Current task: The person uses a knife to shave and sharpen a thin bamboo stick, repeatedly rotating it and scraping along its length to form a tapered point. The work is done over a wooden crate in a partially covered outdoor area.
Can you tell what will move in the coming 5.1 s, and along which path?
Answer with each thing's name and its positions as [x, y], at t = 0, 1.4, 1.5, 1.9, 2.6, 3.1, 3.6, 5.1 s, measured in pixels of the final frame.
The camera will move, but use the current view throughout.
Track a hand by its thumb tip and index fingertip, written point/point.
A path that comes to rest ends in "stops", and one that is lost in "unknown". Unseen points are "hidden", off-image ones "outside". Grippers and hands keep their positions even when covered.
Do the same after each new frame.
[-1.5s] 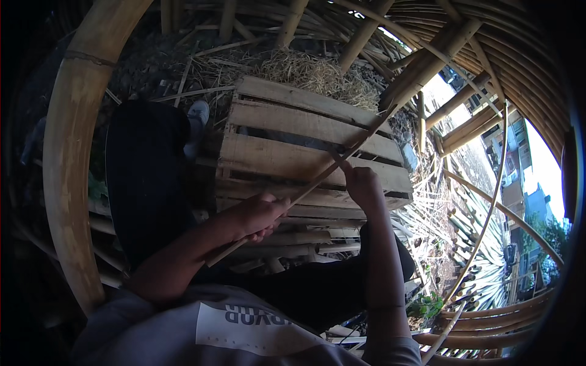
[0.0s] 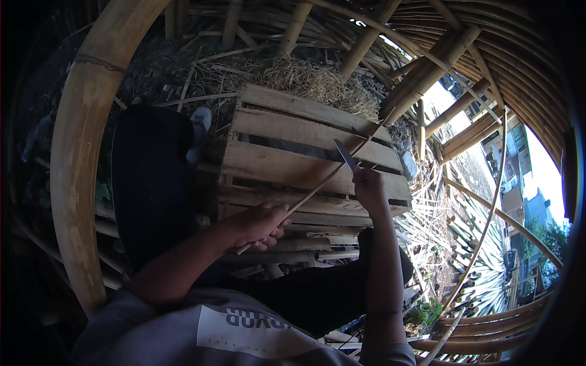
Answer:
knife with pink handle: [351, 163] [320, 177] [320, 176] [340, 177] [347, 167] [347, 173] [360, 164] [356, 164]
right hand: [356, 168]/[356, 177] [331, 183]/[332, 189] [335, 183]/[333, 191] [346, 180]/[346, 192] [351, 176]/[352, 184] [352, 179]/[350, 199] [363, 171]/[361, 188] [359, 170]/[356, 181]

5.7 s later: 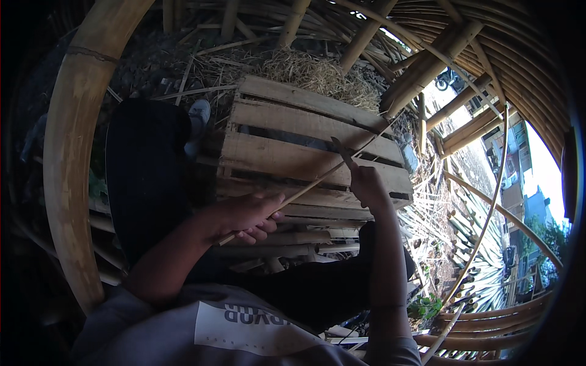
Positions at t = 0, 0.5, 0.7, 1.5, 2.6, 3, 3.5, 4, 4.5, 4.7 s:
thin bamboo stick: [316, 182] [331, 176] [329, 175] [321, 173] [327, 176] [319, 177] [323, 172] [321, 171] [328, 167] [327, 167]
knife with pink handle: [348, 159] [358, 154] [340, 157] [311, 168] [330, 165] [334, 161] [342, 155] [314, 163] [292, 174] [321, 163]
right hand: [354, 161]/[354, 181] [354, 156]/[351, 176] [342, 160]/[341, 174] [328, 170]/[330, 185] [332, 174]/[332, 188] [343, 165]/[344, 180] [343, 161]/[344, 177] [326, 164]/[328, 178] [308, 171]/[308, 181] [318, 165]/[322, 185]

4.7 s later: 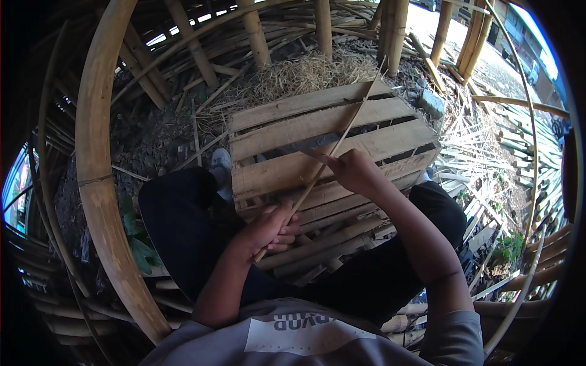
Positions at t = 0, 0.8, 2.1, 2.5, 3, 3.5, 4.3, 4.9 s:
thin bamboo stick: [326, 161] [335, 145] [327, 153] [329, 149] [329, 152] [330, 151] [321, 155] [318, 162]
knife with pink handle: [325, 159] [337, 146] [328, 149] [317, 159] [326, 158] [326, 156] [320, 159] [317, 161]
right hand: [321, 163]/[338, 178] [352, 151]/[352, 157] [336, 145]/[346, 161] [327, 158]/[339, 174] [324, 161]/[338, 178] [324, 166]/[335, 181] [329, 153]/[341, 167] [329, 158]/[344, 172]

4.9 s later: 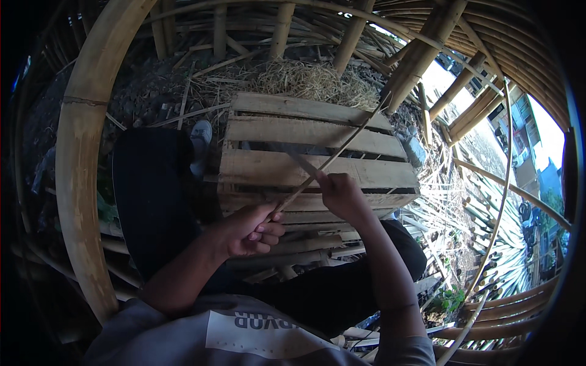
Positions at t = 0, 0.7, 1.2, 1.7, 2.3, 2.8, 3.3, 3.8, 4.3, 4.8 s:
thin bamboo stick: [318, 171] [332, 184] [319, 187] [315, 185] [317, 187] [309, 187] [312, 182] [312, 186] [311, 186] [316, 184]
knife with pink handle: [310, 169] [319, 177] [350, 161] [341, 157] [344, 157] [314, 174] [329, 157] [329, 161] [316, 170] [326, 166]
left hand: [278, 200]/[274, 218] [291, 213]/[296, 232] [288, 208]/[290, 227] [281, 206]/[285, 225] [287, 208]/[289, 227] [285, 208]/[284, 223] [282, 204]/[281, 217] [285, 206]/[284, 220] [284, 210]/[284, 225] [285, 208]/[288, 224]
right hand: [324, 170]/[331, 188] [314, 187]/[320, 204] [355, 169]/[354, 184] [346, 156]/[353, 177] [342, 159]/[350, 184] [325, 171]/[336, 190] [331, 162]/[338, 184] [329, 166]/[336, 185] [323, 171]/[330, 189] [330, 168]/[338, 188]

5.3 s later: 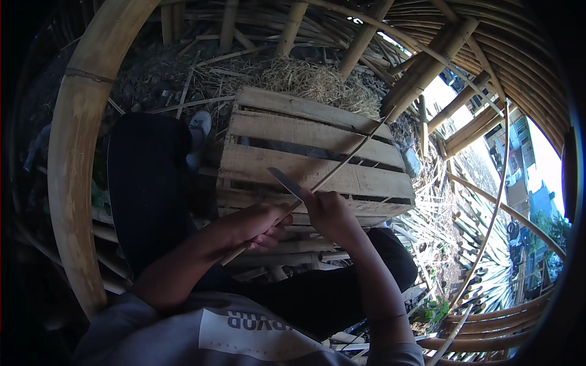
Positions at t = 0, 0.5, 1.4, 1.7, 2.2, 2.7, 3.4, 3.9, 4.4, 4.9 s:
thin bamboo stick: [316, 188] [315, 186] [334, 179] [340, 170] [345, 164] [341, 167] [333, 169] [339, 149] [341, 128] [322, 137]
knife with pink handle: [296, 189] [325, 170] [356, 159] [367, 172] [245, 362] [337, 160] [337, 166] [347, 146] [345, 140] [327, 126]
left hand: [288, 207]/[286, 224] [287, 203]/[284, 224] [294, 220]/[294, 236] [287, 210]/[289, 226] [285, 208]/[289, 224] [281, 212]/[288, 222] [282, 204]/[285, 221] [296, 165]/[299, 186] [298, 156]/[291, 165] [292, 158]/[280, 183]
right hand: [306, 189]/[315, 204] [330, 173]/[335, 194] [344, 170]/[345, 187] [347, 191]/[342, 201] outside [349, 171]/[345, 178] [340, 171]/[343, 198] [353, 150]/[357, 176] [353, 146]/[354, 158] [320, 133]/[321, 152]

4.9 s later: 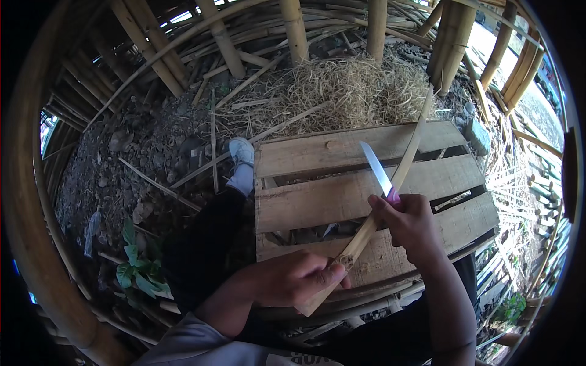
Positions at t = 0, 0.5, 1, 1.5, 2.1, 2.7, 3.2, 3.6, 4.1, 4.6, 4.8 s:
thin bamboo stick: [381, 209] [394, 212] [388, 210] [395, 198] [402, 189] [398, 199] [399, 200] [390, 204] [387, 203] [383, 202] [382, 202]
knife with pink handle: [385, 181] [402, 173] [396, 172] [414, 165] [379, 194] [402, 175] [390, 194] [383, 199] [386, 191] [388, 187] [401, 179]
left hand: [339, 269]/[333, 286] [234, 196]/[229, 190] [238, 156]/[236, 157] [330, 197]/[318, 226] [329, 248]/[353, 260] [333, 251]/[353, 253] [339, 252]/[328, 279] [327, 248]/[344, 256] [329, 254]/[345, 243] [323, 250]/[340, 245] [324, 250]/[339, 244]
right hand: [377, 198]/[383, 219] [391, 189]/[392, 209] [393, 185]/[393, 205] [401, 176]/[393, 196] [389, 202]/[396, 218] [412, 182]/[416, 186] [405, 195]/[408, 201] [398, 204]/[399, 206] [401, 196]/[402, 197] [402, 196]/[400, 199] [408, 192]/[405, 193]

